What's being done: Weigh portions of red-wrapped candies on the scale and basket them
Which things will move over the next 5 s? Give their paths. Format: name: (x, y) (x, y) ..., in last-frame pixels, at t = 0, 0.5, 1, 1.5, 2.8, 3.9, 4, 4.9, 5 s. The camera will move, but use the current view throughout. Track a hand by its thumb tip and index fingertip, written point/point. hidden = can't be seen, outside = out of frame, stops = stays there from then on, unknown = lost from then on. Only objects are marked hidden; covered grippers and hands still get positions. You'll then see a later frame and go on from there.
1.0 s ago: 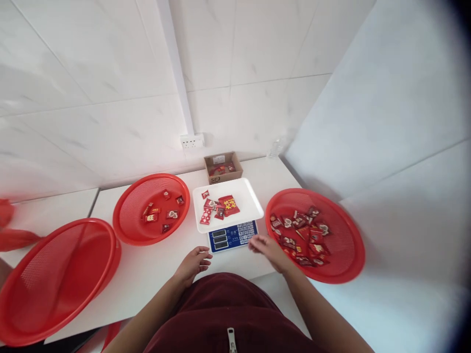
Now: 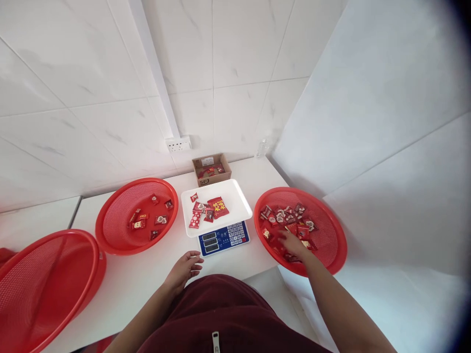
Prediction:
red plastic basket: (137, 216) (137, 216) (137, 216) (137, 216) (137, 216) (144, 242) (148, 253) (129, 291) (122, 297)
red plastic basket: (43, 292) (43, 292) (43, 292) (43, 292) (43, 292) (43, 292) (43, 292) (69, 227) (83, 218)
small orange-red candy packet: hidden hidden hidden (281, 220) (216, 221) stops
left hand: (203, 255)/(200, 254) (204, 255)/(202, 254) (204, 255)/(201, 255) (201, 258)/(199, 256) (185, 245)/(186, 240) (111, 267)/(111, 264) (105, 271)/(104, 264) (92, 259)/(96, 243) (87, 259)/(99, 240)

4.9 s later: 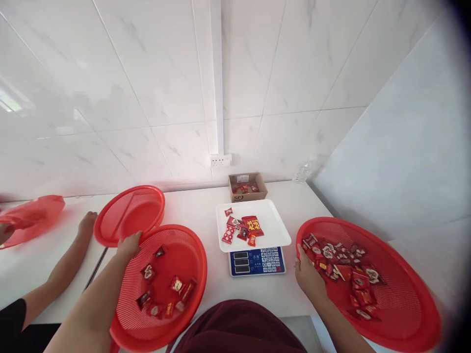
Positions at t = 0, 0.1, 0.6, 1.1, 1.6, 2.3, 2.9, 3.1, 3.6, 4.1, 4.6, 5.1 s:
red plastic basket: (160, 287) (153, 291) (97, 285) stops
red plastic basket: (130, 215) (140, 210) (157, 207) (185, 216) (185, 224) stops
large red packet with yellow lettering: (252, 226) (252, 226) (252, 226) (252, 226) (250, 223) (258, 223) (191, 232) stops
red candy packet with white dots: (228, 235) (228, 235) (228, 235) (228, 235) (228, 235) (228, 235) (228, 235) (228, 235) (229, 232) (228, 220) (177, 225) (177, 225)
small orange-red candy packet: (252, 241) (252, 241) (252, 241) (252, 241) (252, 241) (252, 241) (252, 241) (252, 241) (252, 241) (252, 241) (252, 241) (237, 228)
left hand: (139, 247)/(143, 233) (136, 246)/(145, 232) (158, 229)/(161, 221) (198, 240)/(203, 231) (190, 258)/(200, 248) (180, 267)/(196, 254) (187, 263)/(197, 254) (189, 263)/(197, 254) (196, 262)/(199, 252) (201, 262)/(206, 251) (197, 268)/(205, 255) (205, 266)/(212, 256)
right hand: (298, 258)/(299, 245) (297, 259)/(299, 245) (297, 258)/(298, 245) (271, 245)/(276, 231) (240, 229)/(242, 219) (256, 209)/(261, 214) (217, 214)/(219, 206) (225, 226)/(227, 215) (230, 231)/(228, 222) (230, 217)/(232, 212) (207, 221)/(212, 211) (236, 229)/(234, 220)

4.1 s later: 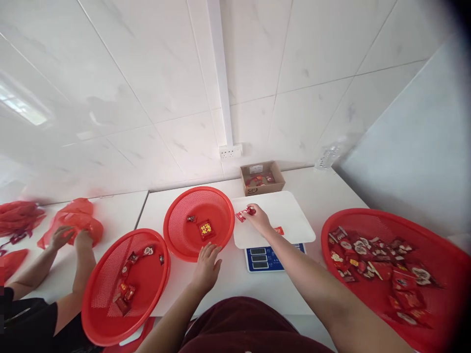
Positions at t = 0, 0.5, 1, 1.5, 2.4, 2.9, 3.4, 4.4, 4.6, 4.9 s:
red candy packet with white dots: (242, 215) (190, 222) stops
small orange-red candy packet: (278, 230) (278, 230) (253, 225) hidden hidden hidden hidden hidden hidden hidden
handful of red-wrapped candies: hidden hidden hidden hidden hidden (369, 260) (345, 261) (286, 261) (239, 267) (222, 275)
flat red candy packets: hidden hidden hidden hidden hidden (376, 270) (381, 277) (326, 244) (281, 231) (271, 226)
left hand: (217, 259)/(221, 248) (214, 265)/(220, 251) (221, 263)/(227, 253) (298, 284)/(302, 271) (365, 282)/(356, 252) (370, 270)/(368, 256) unknown
right hand: (243, 213)/(245, 207) (219, 218)/(224, 207) (251, 225)/(248, 216) (374, 258)/(379, 244) (395, 286)/(396, 269) (400, 280)/(395, 263) (401, 273)/(393, 263) (340, 248)/(341, 239) (292, 229)/(298, 225) (280, 224)/(288, 217)

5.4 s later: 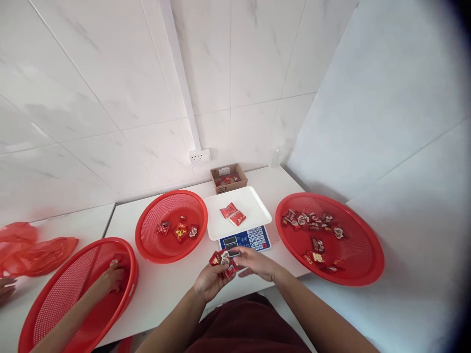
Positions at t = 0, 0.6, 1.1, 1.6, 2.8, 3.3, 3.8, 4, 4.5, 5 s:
handful of red-wrapped candies: (223, 262) (256, 247) (233, 236) hidden hidden hidden hidden hidden hidden hidden
small red candy: hidden (281, 256) (298, 254) (303, 255) hidden hidden hidden hidden hidden hidden
small orange-red candy packet: hidden hidden hidden hidden (308, 256) (307, 243) (264, 217) (244, 212) stops
left hand: (229, 265)/(230, 258) (256, 239)/(256, 240) (232, 228)/(230, 228) unknown
right hand: (234, 256)/(230, 251) (282, 254)/(278, 252) (300, 252)/(293, 249) (307, 251)/(298, 250) (310, 259)/(312, 258) (307, 243)/(309, 244) (263, 219)/(264, 219) (252, 217)/(252, 213) (317, 239)/(314, 237) (320, 235)/(315, 227)

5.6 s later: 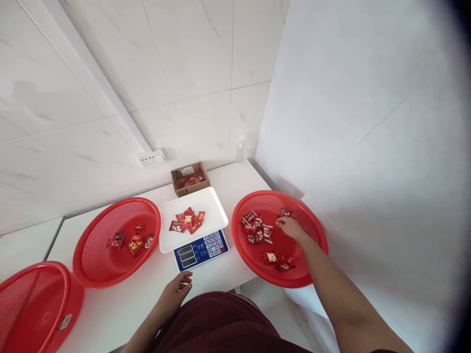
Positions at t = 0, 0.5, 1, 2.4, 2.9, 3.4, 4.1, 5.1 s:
red plastic basket: (31, 312) (31, 312) (31, 312) (31, 312) outside (32, 288) (87, 235) (95, 245)
red plastic basket: (116, 242) (116, 242) (116, 242) (116, 242) (116, 242) (74, 276) outside outside
small yellow and red candy: hidden hidden (264, 224) (97, 253) stops
left hand: (193, 284)/(192, 276) (198, 283)/(198, 274) (190, 290)/(194, 280) (152, 256)/(155, 251) (90, 278)/(58, 278) unknown

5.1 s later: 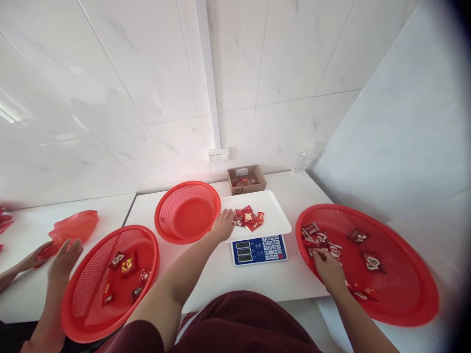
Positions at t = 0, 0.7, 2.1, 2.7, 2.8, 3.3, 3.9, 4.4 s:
flat red candy packets: (249, 218) (249, 218) (249, 218) (249, 218) (249, 218) (249, 218) (242, 213) (232, 241)
dark red candy packet: (237, 221) (236, 222) (196, 225) stops
red candy packet with cream centre: (248, 217) (248, 217) (223, 218) (177, 234) stops
red candy packet: hidden hidden (252, 223) (251, 223) (246, 224) (198, 224) (199, 210) (199, 210)
left hand: (232, 225)/(235, 214) (234, 229)/(236, 220) (197, 254)/(199, 244) (216, 243)/(218, 237) (227, 241)/(227, 233) (200, 224)/(205, 222) (209, 237)/(213, 237) (222, 237)/(228, 236)
right hand: (314, 251)/(312, 251) (313, 252)/(310, 252) (225, 219)/(225, 214) (251, 228)/(248, 218) (244, 228)/(242, 217) (261, 218)/(259, 209) (246, 217)/(244, 209) (225, 237)/(228, 247)

